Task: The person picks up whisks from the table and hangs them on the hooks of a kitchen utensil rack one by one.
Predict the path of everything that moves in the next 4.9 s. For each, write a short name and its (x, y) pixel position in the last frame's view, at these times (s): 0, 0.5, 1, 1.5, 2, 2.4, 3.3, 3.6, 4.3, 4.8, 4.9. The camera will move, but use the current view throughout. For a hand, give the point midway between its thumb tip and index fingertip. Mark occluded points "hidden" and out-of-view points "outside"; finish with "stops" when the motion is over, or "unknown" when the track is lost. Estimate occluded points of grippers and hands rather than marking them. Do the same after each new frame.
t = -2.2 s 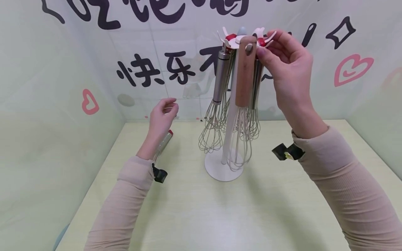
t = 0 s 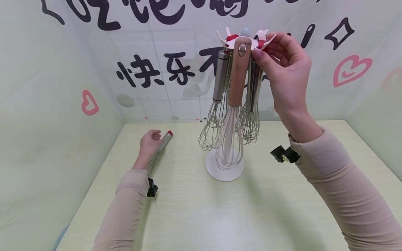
steel whisk with red cap: (158, 151) (158, 151) (158, 150) (158, 149) (158, 149) (158, 150) (156, 145) (157, 141) (161, 132) (169, 121) (171, 117)
left hand: (156, 135) (155, 139) (155, 142) (156, 143) (156, 144) (155, 144) (153, 138) (154, 131) (159, 120) (167, 108) (168, 105)

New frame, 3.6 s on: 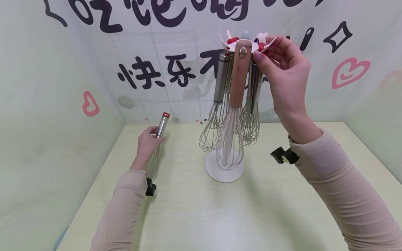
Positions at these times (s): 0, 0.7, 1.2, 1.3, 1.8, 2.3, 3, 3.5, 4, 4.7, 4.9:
steel whisk with red cap: (158, 142) (162, 133) (170, 122) (172, 118) (178, 107) (183, 102) (191, 98) (200, 97) stops
left hand: (155, 132) (159, 121) (168, 109) (169, 106) (176, 94) (179, 90) (187, 85) (196, 85) (197, 85) (199, 87) (201, 88)

